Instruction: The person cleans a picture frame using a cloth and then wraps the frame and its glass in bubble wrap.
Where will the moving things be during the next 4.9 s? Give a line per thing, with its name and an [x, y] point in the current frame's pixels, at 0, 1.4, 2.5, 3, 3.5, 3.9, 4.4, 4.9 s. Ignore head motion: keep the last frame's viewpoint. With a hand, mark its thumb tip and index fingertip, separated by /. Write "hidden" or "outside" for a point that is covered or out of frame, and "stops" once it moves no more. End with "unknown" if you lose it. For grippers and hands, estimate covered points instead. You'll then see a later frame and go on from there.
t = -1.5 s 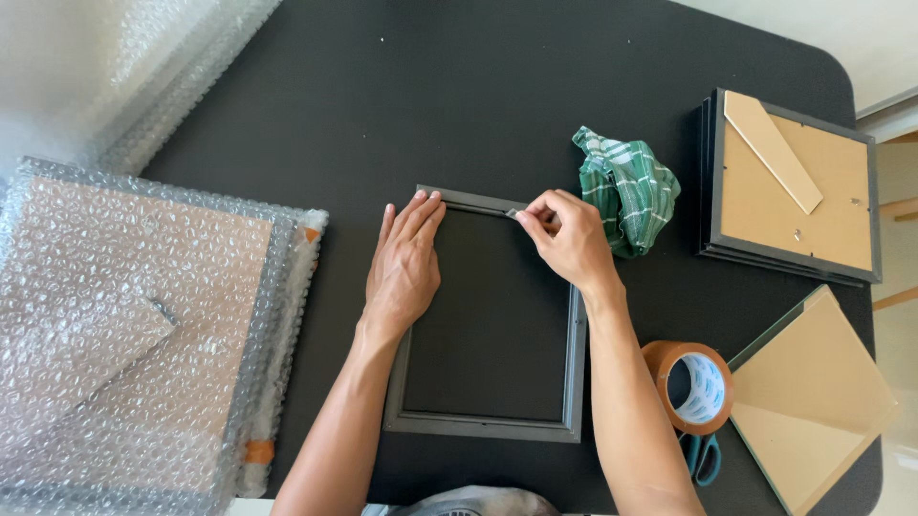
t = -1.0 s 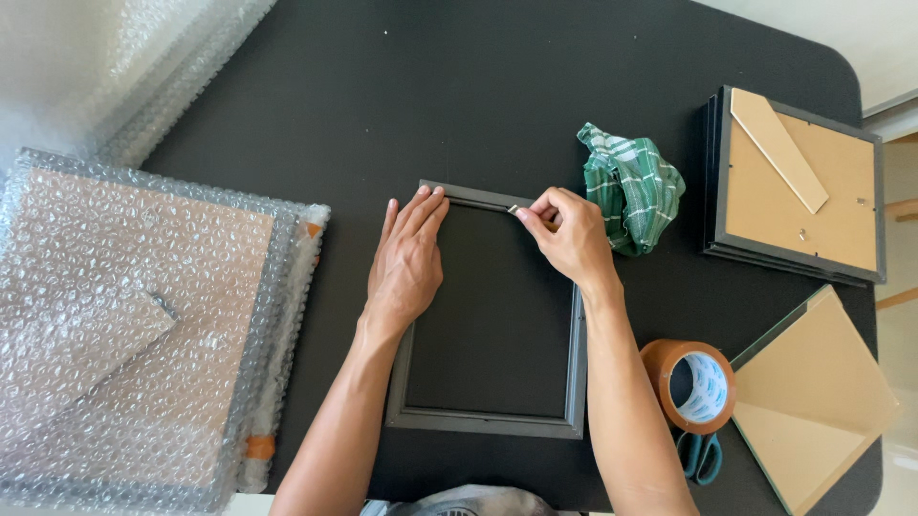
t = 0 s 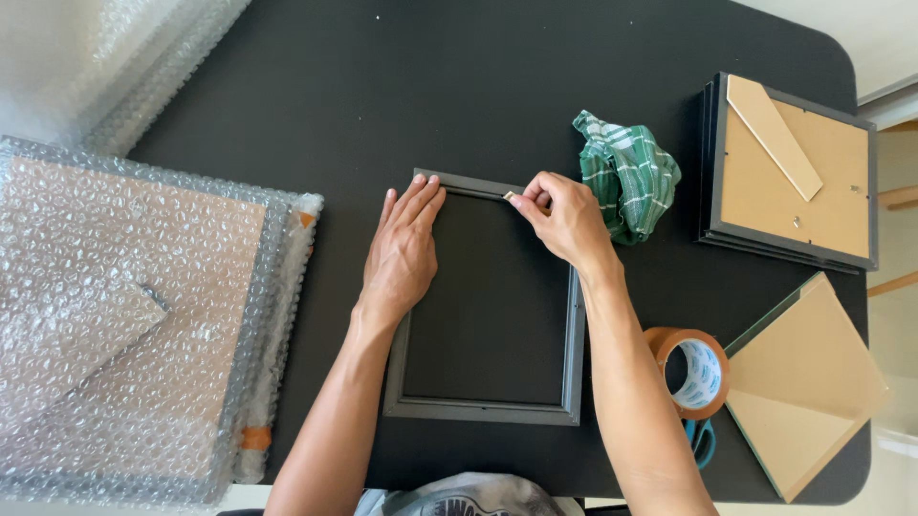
dark gray picture frame: [491, 297] [491, 294] [474, 305] [508, 308] [507, 313] stops
small wooden-handled blade tool: [539, 208] [539, 208] [583, 312] [575, 233] [576, 237] [558, 236] stops
left hand: [424, 232]/[443, 192] [422, 232]/[445, 190] [407, 238]/[393, 200] [392, 311]/[365, 313] [475, 262]/[475, 229] stops
right hand: [516, 200]/[526, 205] [514, 202]/[529, 207] [557, 322]/[579, 303] [561, 239]/[571, 223] [553, 229]/[563, 231] [533, 231]/[546, 235] stops

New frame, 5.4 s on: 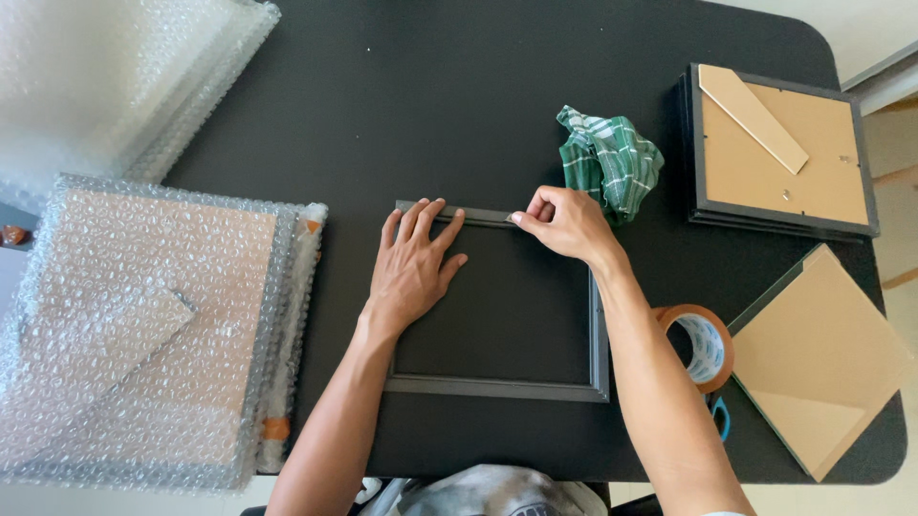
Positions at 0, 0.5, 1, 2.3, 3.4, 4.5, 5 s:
small wooden-handled blade tool: [542, 222] [542, 223] [538, 227] [540, 235] [567, 241] [543, 212] [543, 217]
left hand: [466, 257]/[461, 218] [466, 256]/[461, 218] [465, 256]/[462, 218] [466, 261]/[463, 219] [399, 293]/[378, 271] [472, 239]/[479, 211] [471, 239]/[480, 209]
right hand: [519, 221]/[531, 224] [518, 225]/[529, 227] [515, 230]/[529, 230] [513, 230]/[530, 228] [555, 246]/[563, 232] [517, 206]/[532, 211] [516, 214]/[534, 218]

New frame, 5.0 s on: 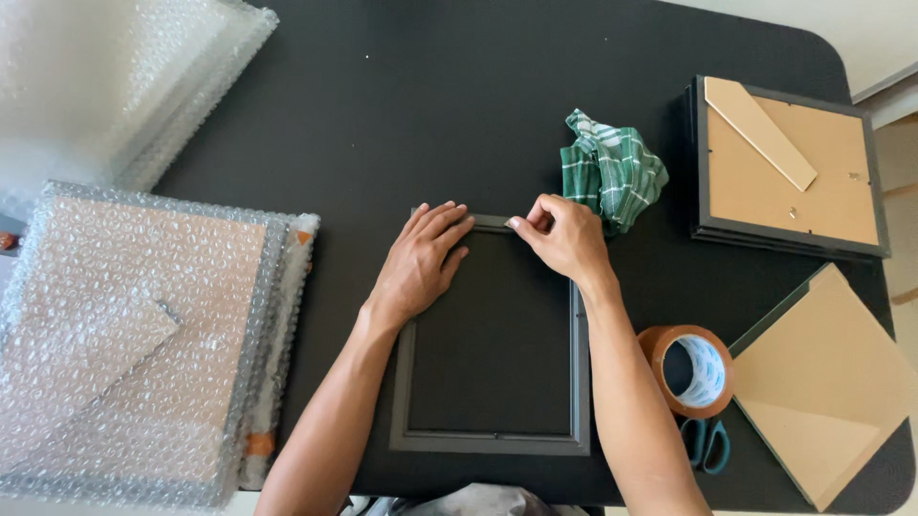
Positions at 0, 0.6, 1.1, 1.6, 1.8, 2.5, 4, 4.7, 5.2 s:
small wooden-handled blade tool: [541, 229] [541, 228] [541, 229] [540, 232] [540, 232] [537, 235] [541, 247] [536, 245] [571, 247]
left hand: [467, 250]/[476, 220] [464, 248]/[474, 220] [447, 241]/[471, 222] [446, 238]/[472, 221] [445, 237]/[473, 220] [446, 238]/[474, 220] [446, 232]/[472, 224] [448, 233]/[475, 223] [443, 242]/[450, 228]
right hand: [513, 225]/[531, 230] [515, 223]/[529, 229] [514, 229]/[531, 230] [513, 230]/[529, 231] [515, 229]/[531, 232] [510, 231]/[528, 236] [509, 235]/[531, 240] [509, 232]/[531, 238] [540, 236]/[562, 246]

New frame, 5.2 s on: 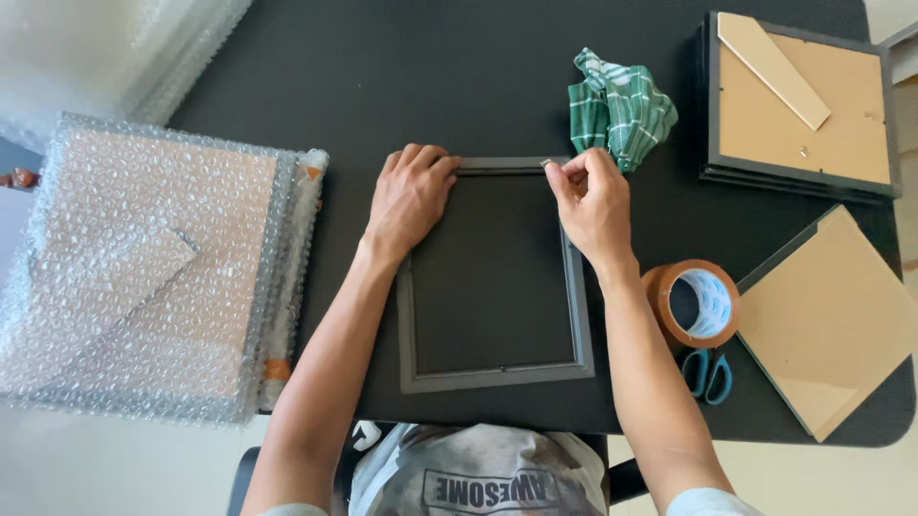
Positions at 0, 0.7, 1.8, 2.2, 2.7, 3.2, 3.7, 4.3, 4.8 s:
dark gray picture frame: [488, 272] [496, 266] [507, 271] [504, 270] [498, 266] stops
small wooden-handled blade tool: [577, 176] [569, 197] [562, 193] [553, 194] [541, 191] [532, 196] [528, 194] [528, 197] [535, 192]
left hand: [450, 178]/[457, 166] [398, 244]/[378, 242] [474, 191]/[474, 185] [470, 192]/[470, 183] stops
right hand: [546, 166]/[567, 177] [553, 199]/[562, 184] [535, 195]/[547, 183] [523, 186]/[533, 180] [511, 184]/[520, 179] [510, 190]/[510, 187] [505, 190]/[509, 192] [505, 192]/[509, 197] [507, 184]/[517, 187]

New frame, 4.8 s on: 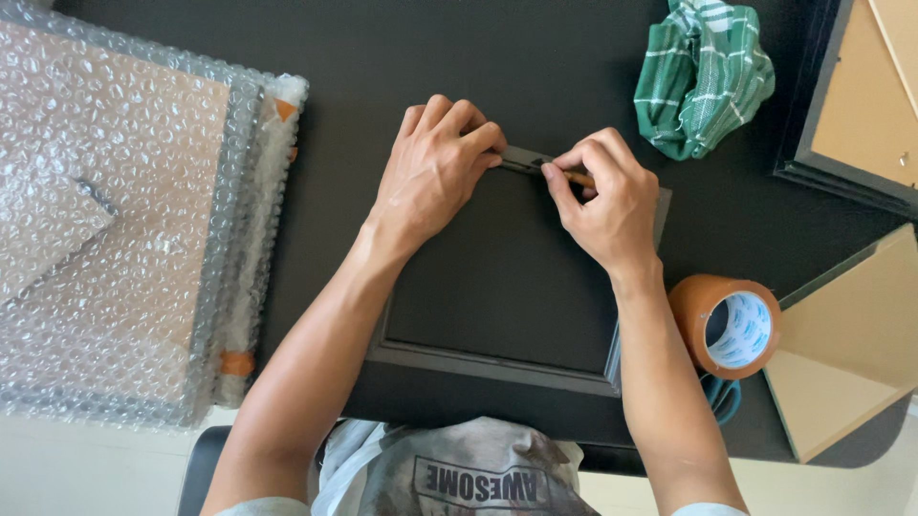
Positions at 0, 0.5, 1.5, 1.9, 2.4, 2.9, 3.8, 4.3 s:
dark gray picture frame: [516, 261] [515, 261] [513, 261] [515, 263] [515, 261] [514, 260] [503, 247] [532, 277]
small wooden-handled blade tool: [582, 179] [579, 179] [573, 181] [576, 185] [573, 184] [572, 185] [662, 205] [640, 186]
left hand: [498, 158]/[492, 156] [501, 157]/[491, 155] [494, 148]/[492, 151] [496, 151]/[493, 151] [495, 147]/[494, 151] [496, 150]/[494, 149] [395, 183]/[389, 165] [429, 306]/[399, 297]
right hand: [548, 161]/[559, 168] [542, 166]/[556, 172] [536, 166]/[556, 182] [543, 168]/[563, 184] [538, 169]/[559, 184] [539, 167]/[561, 184] [616, 194]/[643, 173] [604, 176]/[615, 154]

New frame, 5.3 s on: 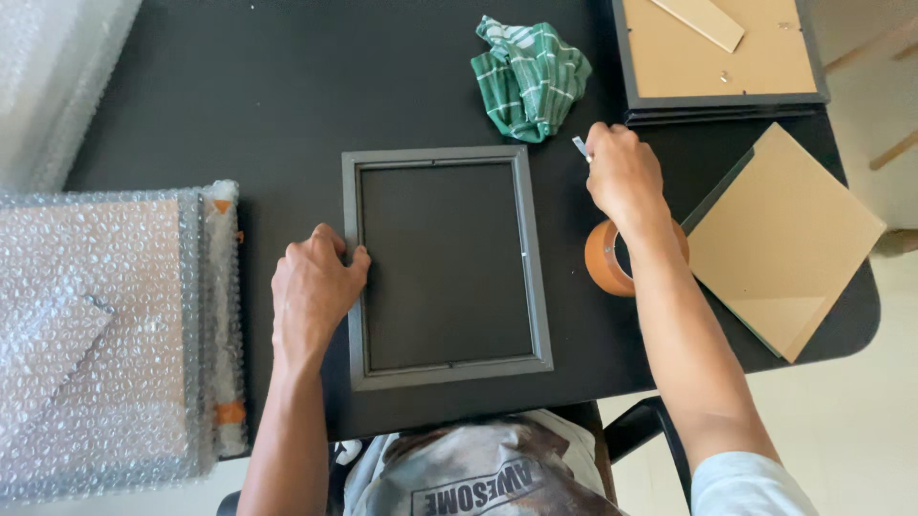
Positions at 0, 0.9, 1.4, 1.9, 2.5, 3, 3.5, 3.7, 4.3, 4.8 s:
dark gray picture frame: [445, 264] [455, 252] [459, 283] [467, 281] [460, 272] [445, 249] [441, 258] [434, 250] [417, 225] [405, 221]
small wooden-handled blade tool: [591, 158] [570, 197] stops
green plaid cloth: [531, 77] outside [394, 139] [487, 57] [371, 114] [502, 70] [428, 133] [476, 132] [512, 105] [501, 134]
left hand: [356, 249]/[339, 256] [374, 178]/[366, 165] [373, 193]/[371, 177] [392, 198]/[389, 176] [369, 191]/[366, 166] [344, 184]/[342, 161] [336, 189]/[334, 165] [326, 185]/[322, 161] [306, 178]/[302, 157] [293, 174]/[286, 152]
right hand: [601, 165]/[595, 153] [535, 2]/outside [406, 138]/[394, 109] [503, 48]/[504, 31] [385, 114]/[369, 88] [511, 26]/[503, 3] [411, 113]/[401, 83] [472, 122]/[464, 90] [528, 59]/[538, 26] [505, 106]/[522, 72]

